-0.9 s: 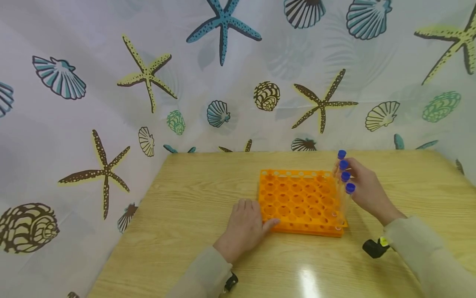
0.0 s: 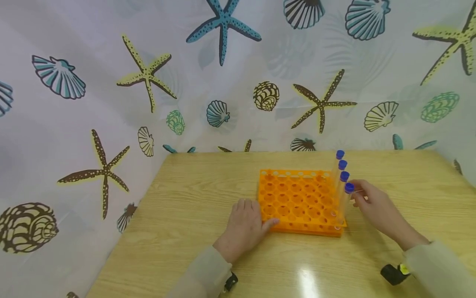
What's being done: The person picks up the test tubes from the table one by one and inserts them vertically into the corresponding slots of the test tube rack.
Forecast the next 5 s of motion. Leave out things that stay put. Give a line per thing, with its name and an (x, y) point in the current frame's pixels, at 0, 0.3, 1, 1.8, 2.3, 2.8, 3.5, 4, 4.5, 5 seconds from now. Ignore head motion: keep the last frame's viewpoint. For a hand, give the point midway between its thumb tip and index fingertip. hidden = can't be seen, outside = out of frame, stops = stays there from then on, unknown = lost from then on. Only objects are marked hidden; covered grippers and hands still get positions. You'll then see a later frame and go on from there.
clear test tube with blue cap: hidden hidden hidden hidden (229, 240) (229, 242) (227, 230) (234, 209) (277, 195) (309, 195)
left hand: (266, 217) (266, 216) (266, 216) (267, 215) (249, 206) (238, 220) (238, 215) (245, 197) (284, 189) (313, 186)
right hand: (346, 187) (342, 207) (329, 214) (328, 203) (328, 204) (328, 207) (328, 203) (330, 216) (330, 215) (329, 210)

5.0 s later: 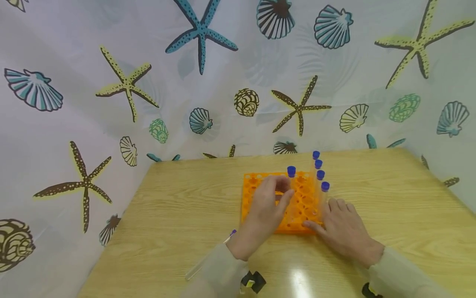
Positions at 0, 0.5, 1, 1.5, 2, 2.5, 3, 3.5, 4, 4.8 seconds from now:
clear test tube with blue cap: (289, 195) (303, 201) (304, 205) stops
clear test tube with blue cap: (210, 256) (210, 256) (210, 256) (210, 256) (210, 256) (210, 256) (210, 256) (215, 254) (216, 254) (248, 231)
left hand: (291, 186) (302, 190) (302, 196) (305, 197) (295, 196) (253, 198) (230, 226) (226, 244) (227, 245) (254, 222)
right hand: (310, 208) (312, 217) (311, 216) (311, 218) (310, 209) (310, 216) (310, 213) (311, 218) (312, 218) (309, 213)

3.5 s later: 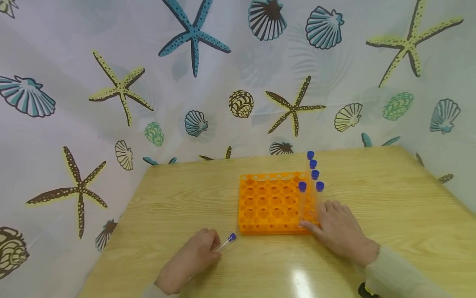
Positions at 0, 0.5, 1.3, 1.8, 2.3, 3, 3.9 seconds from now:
clear test tube with blue cap: (211, 256) (213, 257) (243, 233) (263, 194) (284, 188) (296, 191) (299, 195)
left hand: (222, 246) (223, 247) (250, 223) (264, 187) (286, 178) (297, 182) (298, 187)

